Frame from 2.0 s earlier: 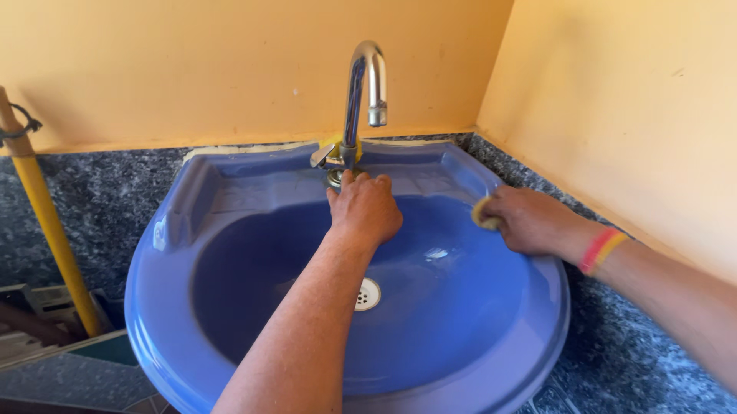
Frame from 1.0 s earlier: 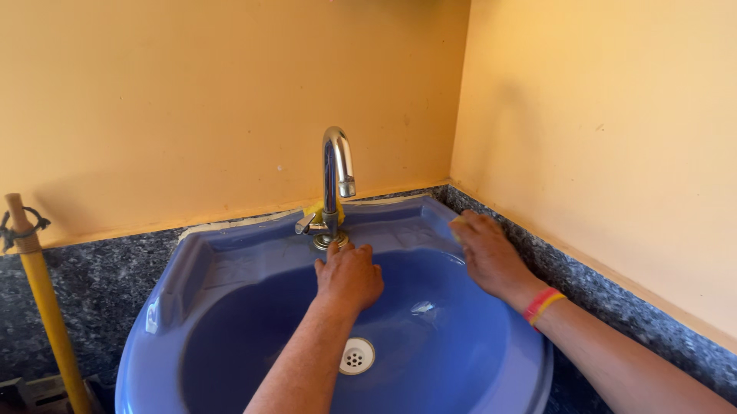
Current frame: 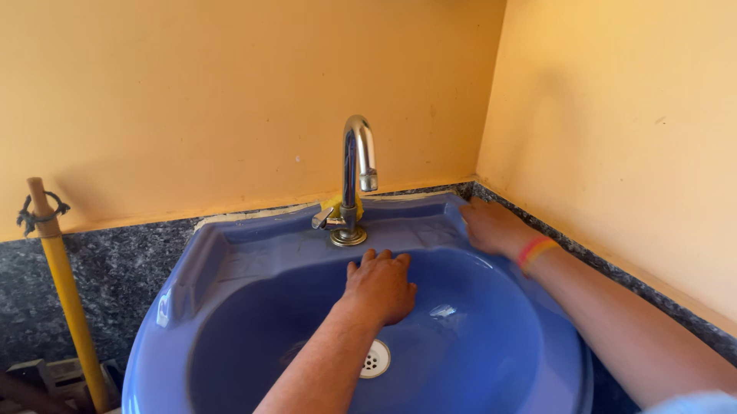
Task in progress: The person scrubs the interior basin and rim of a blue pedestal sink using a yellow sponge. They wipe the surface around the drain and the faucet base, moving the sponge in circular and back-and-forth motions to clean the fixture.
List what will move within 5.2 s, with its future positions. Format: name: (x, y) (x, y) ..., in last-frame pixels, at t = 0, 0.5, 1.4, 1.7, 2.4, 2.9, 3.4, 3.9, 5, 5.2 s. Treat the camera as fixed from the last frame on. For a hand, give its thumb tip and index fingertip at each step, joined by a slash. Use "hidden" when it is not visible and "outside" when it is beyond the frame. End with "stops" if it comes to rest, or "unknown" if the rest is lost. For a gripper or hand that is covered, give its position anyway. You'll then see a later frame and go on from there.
yellow sponge: (462, 236) (449, 239) (421, 233) (495, 222) (525, 277) (524, 281) (590, 360) (663, 412) outside outside
left hand: (410, 285)/(404, 258) (415, 290)/(405, 267) (419, 290)/(405, 261) (423, 289)/(409, 260) (447, 292)/(439, 259) (529, 396)/(512, 356) outside outside outside outside
right hand: (468, 223)/(468, 215) (451, 246)/(449, 235) (430, 241)/(417, 231) (507, 239)/(495, 221) (540, 289)/(515, 266) (542, 293)/(517, 282) (607, 388)/(571, 342) outside/(626, 398) outside outside

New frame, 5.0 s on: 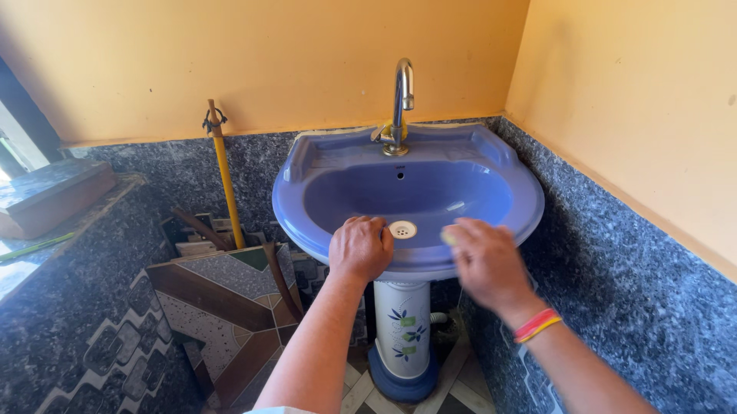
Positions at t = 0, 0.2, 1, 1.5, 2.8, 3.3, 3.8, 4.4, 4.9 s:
yellow sponge: (450, 236) (480, 228) (458, 229) (486, 220) (451, 229) (481, 220) (482, 219) (444, 234) (427, 239)
right hand: (458, 244)/(452, 230) (475, 231)/(472, 221) (460, 236)/(452, 224) (487, 226)/(479, 218) (457, 237)/(448, 222) (486, 226)/(476, 218) (481, 231)/(474, 222) (447, 244)/(442, 234) (436, 245)/(433, 236)

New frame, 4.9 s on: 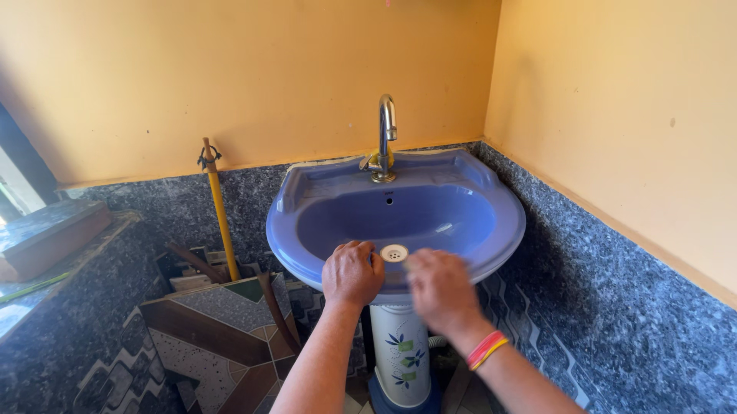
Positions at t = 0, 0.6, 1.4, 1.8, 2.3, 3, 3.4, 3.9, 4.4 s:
yellow sponge: (410, 263) (425, 257) (422, 264) (434, 260) (408, 271) (471, 236) (453, 242) (473, 230) (484, 225)
left hand: (372, 254)/(371, 251) (374, 239)/(369, 236) (375, 247)/(373, 254) stops
right hand: (418, 269)/(416, 260) (429, 263)/(426, 256) (430, 276)/(424, 261) (440, 270)/(433, 257) (421, 279)/(413, 264) (470, 243)/(461, 237) (460, 245)/(451, 240) (474, 237)/(465, 232) (480, 232)/(473, 226)

